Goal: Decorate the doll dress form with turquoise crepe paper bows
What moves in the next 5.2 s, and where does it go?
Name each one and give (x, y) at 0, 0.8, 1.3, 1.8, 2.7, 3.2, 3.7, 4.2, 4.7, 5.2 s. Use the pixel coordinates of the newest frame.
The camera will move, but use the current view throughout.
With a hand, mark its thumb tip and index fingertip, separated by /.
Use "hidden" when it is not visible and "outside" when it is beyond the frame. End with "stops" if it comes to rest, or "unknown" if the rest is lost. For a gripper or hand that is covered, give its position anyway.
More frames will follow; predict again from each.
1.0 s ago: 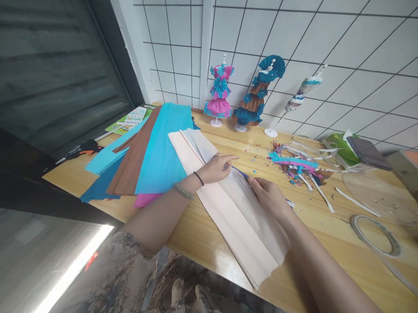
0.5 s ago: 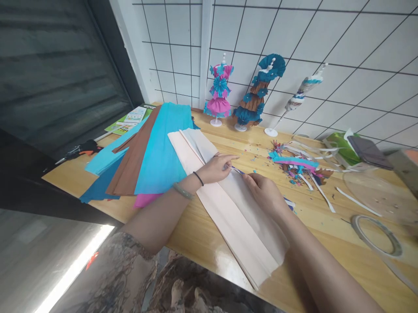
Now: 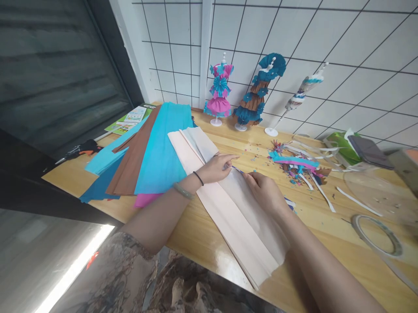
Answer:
pale pink crepe paper sheet: (232, 209) (232, 208) (232, 208) (232, 202) (232, 202) (232, 202) (242, 202) (248, 196) (250, 199) (241, 226)
yellow and black scissors: (243, 174) (242, 173) (256, 173) (315, 210) (356, 215) (357, 227) stops
left hand: (231, 168)/(241, 158) (231, 168)/(241, 156) (230, 167)/(241, 156) (233, 170)/(245, 161) (243, 192)/(244, 171) (244, 189)/(245, 170) (247, 187)/(250, 167) (241, 184)/(232, 175) (222, 197)/(232, 192) unknown
right hand: (246, 176)/(243, 181) (244, 175)/(241, 180) (256, 170)/(253, 178) (297, 205)/(297, 203) (338, 215)/(345, 214) (289, 223)/(287, 211) (294, 221)/(289, 221) (305, 218)/(298, 210) (316, 219)/(312, 208) (323, 230)/(313, 217)

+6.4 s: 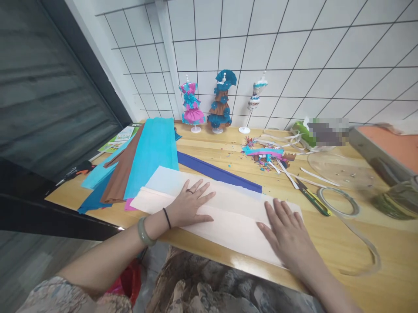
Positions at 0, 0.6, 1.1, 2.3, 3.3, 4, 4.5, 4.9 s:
left hand: (210, 220)/(215, 193) (187, 192)/(188, 176) unknown
right hand: (259, 226)/(265, 205) (269, 228)/(274, 207) (276, 222)/(277, 205) (295, 230)/(286, 221) (296, 213)/(290, 207) (297, 230)/(288, 219) (300, 234)/(293, 223) (302, 234)/(296, 227)

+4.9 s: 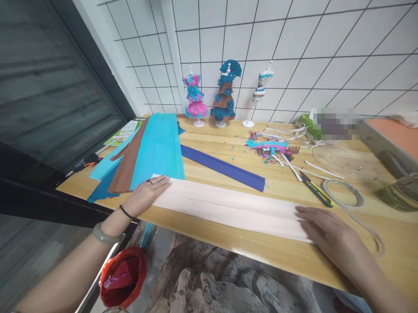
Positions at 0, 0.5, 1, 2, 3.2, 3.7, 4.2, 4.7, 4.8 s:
left hand: (159, 190)/(172, 185) (157, 191)/(170, 186) (157, 191)/(168, 186) (157, 193)/(169, 188) (217, 222)/(219, 196) (202, 211)/(202, 188) (168, 194)/(165, 178) (213, 208)/(212, 187) (211, 207)/(209, 186)
right hand: (304, 223)/(298, 217) (306, 223)/(302, 216) (309, 225)/(304, 218) (237, 221)/(237, 200) (236, 221)/(234, 201) (241, 224)/(243, 201) (276, 226)/(280, 204) (231, 220)/(237, 198) (245, 220)/(251, 199)

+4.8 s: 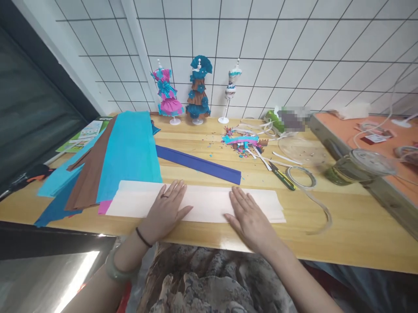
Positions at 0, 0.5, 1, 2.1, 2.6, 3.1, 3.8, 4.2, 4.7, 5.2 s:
pale pink crepe paper sheet: (198, 203) (198, 203) (198, 203) (198, 203) (203, 209) (208, 200) (218, 185) (215, 188) (210, 189) (220, 176)
left hand: (192, 208)/(189, 187) (165, 200)/(163, 182) (204, 208)/(208, 191) (156, 207)/(158, 183) (165, 194)/(160, 188) (156, 185)/(163, 183) (168, 172)/(169, 173) (138, 164)/(135, 157) (141, 164)/(137, 157) (135, 135)/(128, 123)
right hand: (225, 216)/(229, 194) (257, 215)/(262, 195) (197, 218)/(198, 190) (266, 217)/(258, 205) (264, 202)/(260, 196) (276, 194)/(272, 188) (274, 197)/(271, 200) (277, 192)/(273, 192) (257, 194)/(257, 197) (270, 184)/(271, 191)

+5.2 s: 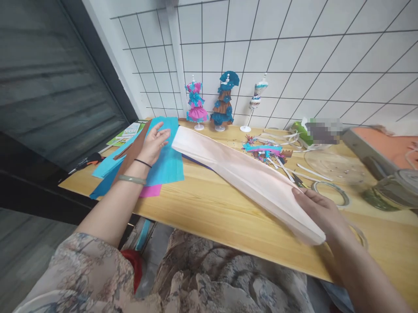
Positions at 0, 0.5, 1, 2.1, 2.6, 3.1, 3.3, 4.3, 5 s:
pale pink crepe paper sheet: (240, 176) (247, 185) (246, 183) (240, 195) (238, 189) stops
yellow and black scissors: (299, 183) (299, 183) (299, 183) (299, 183) (299, 183) (299, 183) (299, 183) (333, 231) (288, 254)
left hand: (169, 135)/(165, 125) (208, 171)/(210, 173) (231, 171)/(243, 174) (205, 161)/(200, 156) (210, 170)/(200, 155) (211, 170)/(200, 155) (212, 171)/(200, 154) (236, 185)/(232, 182) (251, 262)/(247, 243)
right hand: (292, 192)/(293, 200) (277, 202)/(276, 209) (270, 203)/(263, 202) (268, 201)/(266, 198) (302, 201)/(303, 197) (345, 216)/(346, 211) (331, 206)/(329, 203) (337, 237)/(329, 236) (288, 258)/(285, 276)

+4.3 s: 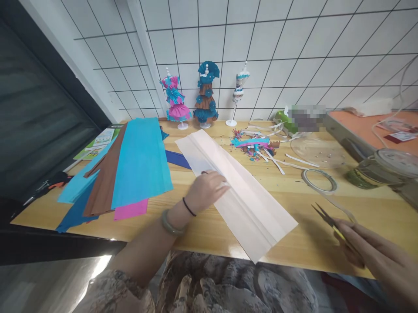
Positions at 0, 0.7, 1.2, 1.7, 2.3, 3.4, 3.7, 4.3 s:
pale pink crepe paper sheet: (234, 191) (231, 189) (229, 184) stops
yellow and black scissors: (337, 230) (298, 270) (304, 281) (292, 273) (290, 269) (289, 269) (303, 260) (285, 258)
left hand: (230, 188)/(226, 184) (257, 273)/(250, 250) (253, 253)/(248, 251) stops
right hand: (336, 228)/(326, 226) (293, 261)/(292, 278) (300, 267)/(302, 295) (289, 256)/(286, 279) (287, 254)/(285, 279) (287, 256)/(287, 285) (308, 269)/(297, 257) (289, 280)/(285, 251)

